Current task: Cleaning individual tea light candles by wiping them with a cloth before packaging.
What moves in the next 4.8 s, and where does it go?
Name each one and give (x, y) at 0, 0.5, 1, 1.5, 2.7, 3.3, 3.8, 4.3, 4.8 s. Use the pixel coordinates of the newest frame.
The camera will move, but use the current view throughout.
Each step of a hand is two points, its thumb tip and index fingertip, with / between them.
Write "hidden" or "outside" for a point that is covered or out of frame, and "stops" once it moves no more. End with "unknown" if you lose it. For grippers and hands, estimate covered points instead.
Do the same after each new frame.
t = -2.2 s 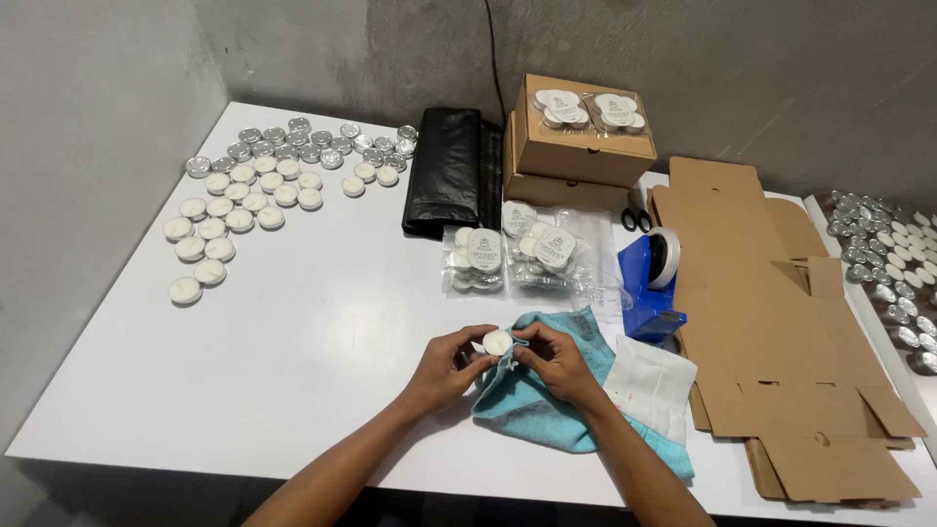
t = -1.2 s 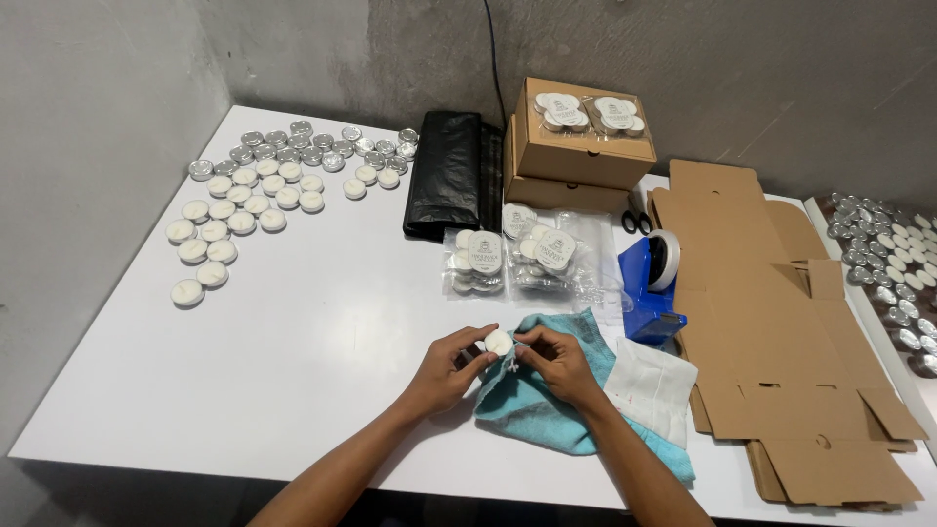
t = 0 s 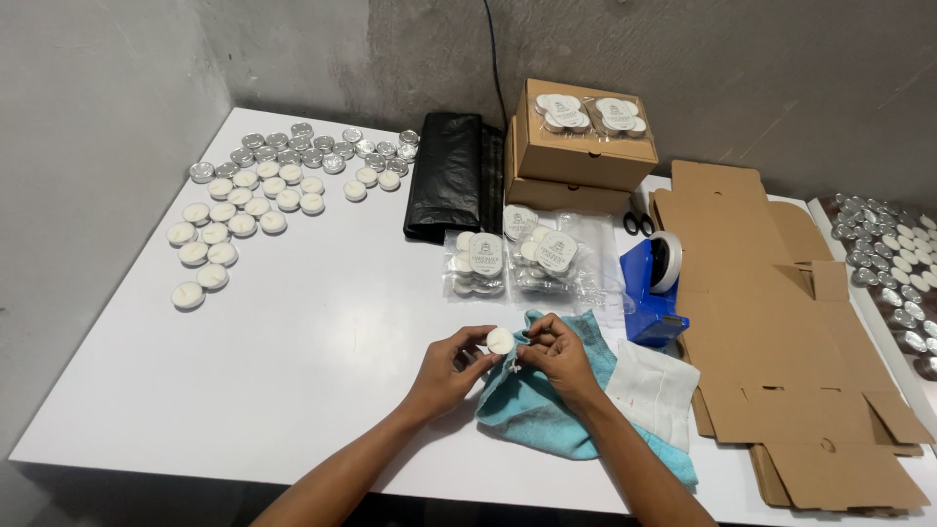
white tea light candle: (499, 341) (499, 342) (500, 344) (497, 339) (424, 294) stops
white tea light candle: (187, 296) (187, 296) (187, 296) (187, 296) (187, 296) (186, 301) (350, 323) (503, 333) (499, 338)
left hand: (497, 358)/(495, 329) (499, 359)/(496, 328) (496, 360)/(497, 332) (496, 355)/(494, 327) (289, 297)/(259, 278) (200, 305)/(166, 300) (358, 336)/(335, 309) (504, 349)/(491, 319) (501, 356)/(492, 326)
right hand: (515, 350)/(526, 334) (507, 352)/(502, 324) (510, 352)/(502, 332) (516, 342)/(510, 337) (507, 352)/(502, 344) (507, 353)/(501, 349) (512, 347)/(502, 334) (520, 336)/(522, 316) (510, 349)/(502, 321)

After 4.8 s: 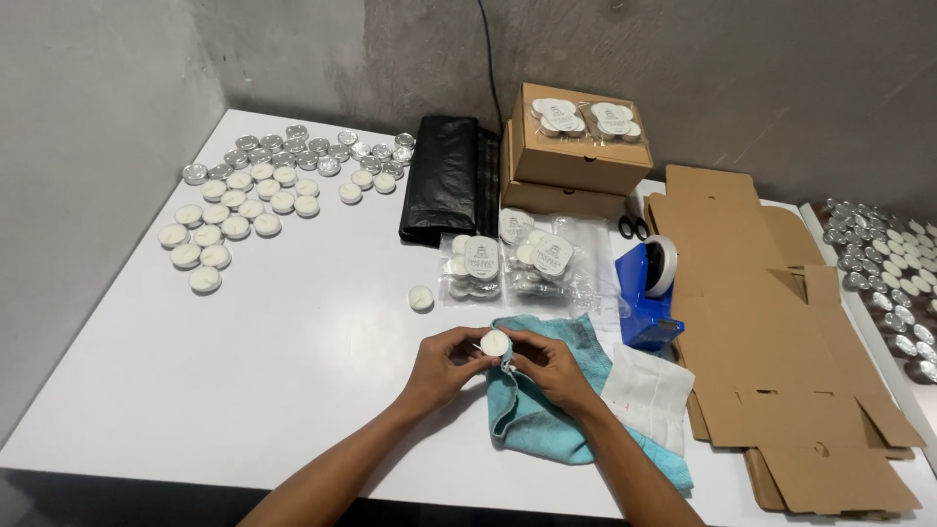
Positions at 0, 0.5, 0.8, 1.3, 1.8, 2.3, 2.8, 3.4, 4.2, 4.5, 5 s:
right hand: (506, 355)/(498, 327) (508, 352)/(502, 343) (508, 354)/(501, 345) (502, 354)/(497, 343) (508, 345)/(501, 334) (501, 352)/(496, 334) (508, 351)/(503, 340) (506, 350)/(500, 343) (507, 352)/(502, 343) (508, 353)/(505, 347) (503, 352)/(498, 338)

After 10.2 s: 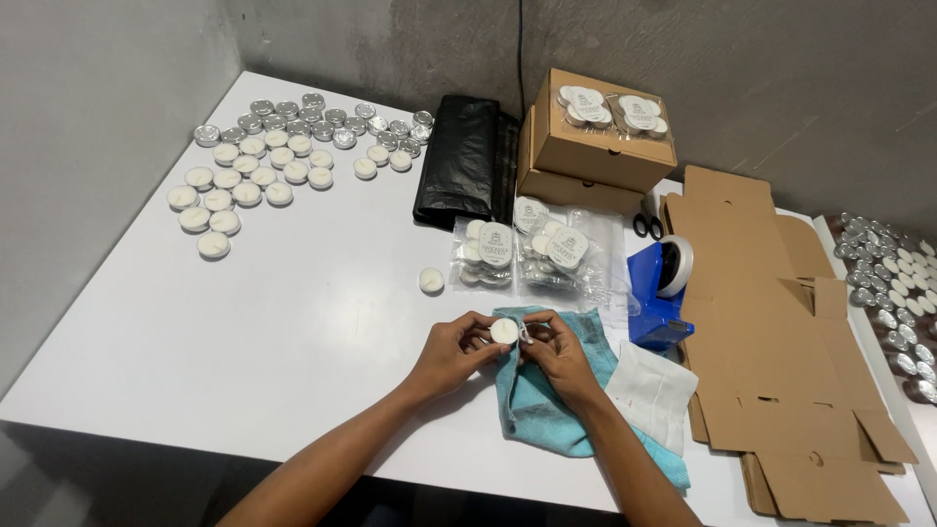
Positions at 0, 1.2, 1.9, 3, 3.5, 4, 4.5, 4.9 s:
right hand: (523, 339)/(519, 318) (522, 340)/(521, 335) (523, 340)/(529, 326) (518, 350)/(515, 336) (511, 355)/(511, 334) (514, 354)/(509, 333) (515, 351)/(513, 330) (521, 340)/(517, 330)

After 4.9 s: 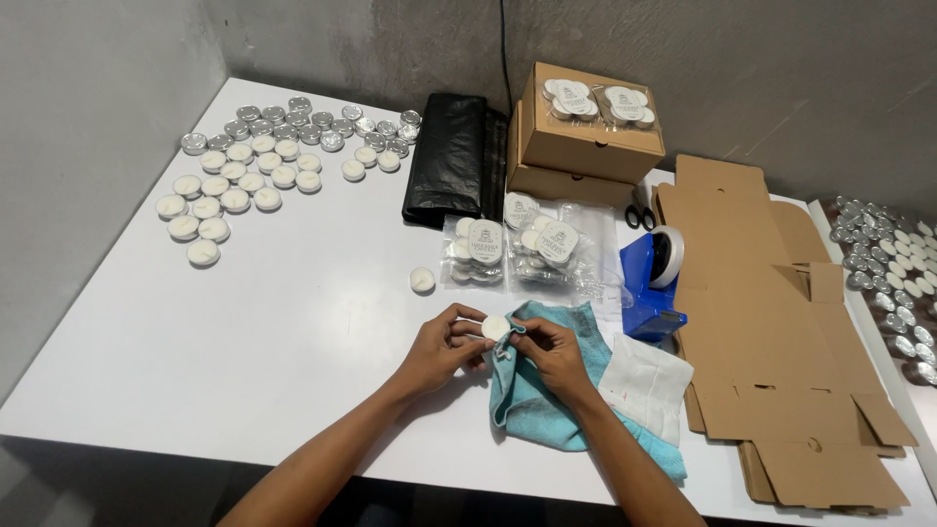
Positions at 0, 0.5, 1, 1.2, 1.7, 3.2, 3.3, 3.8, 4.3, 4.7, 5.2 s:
left hand: (489, 346)/(486, 321) (491, 346)/(493, 315) (489, 346)/(496, 315) (487, 346)/(495, 314) (487, 342)/(489, 302) (492, 348)/(493, 321) (492, 347)/(495, 319) (487, 341)/(492, 307) (492, 345)/(493, 316) stops

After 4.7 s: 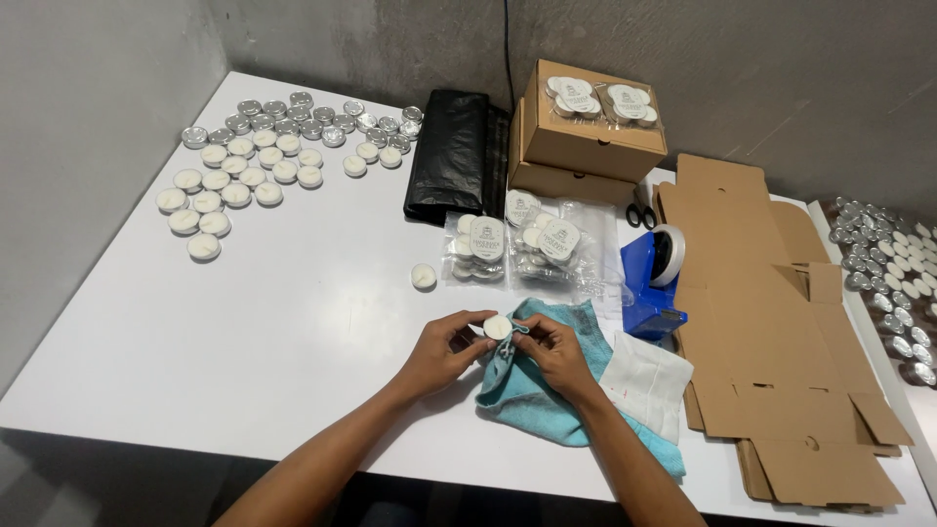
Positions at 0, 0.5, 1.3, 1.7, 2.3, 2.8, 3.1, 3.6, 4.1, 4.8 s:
right hand: (514, 335)/(510, 327) (512, 338)/(508, 323) (509, 337)/(507, 322) (507, 334)/(504, 318) (495, 350)/(494, 322) (497, 350)/(495, 321) (505, 342)/(501, 323) (502, 342)/(498, 324) (503, 342)/(498, 322) (501, 328)/(498, 315)

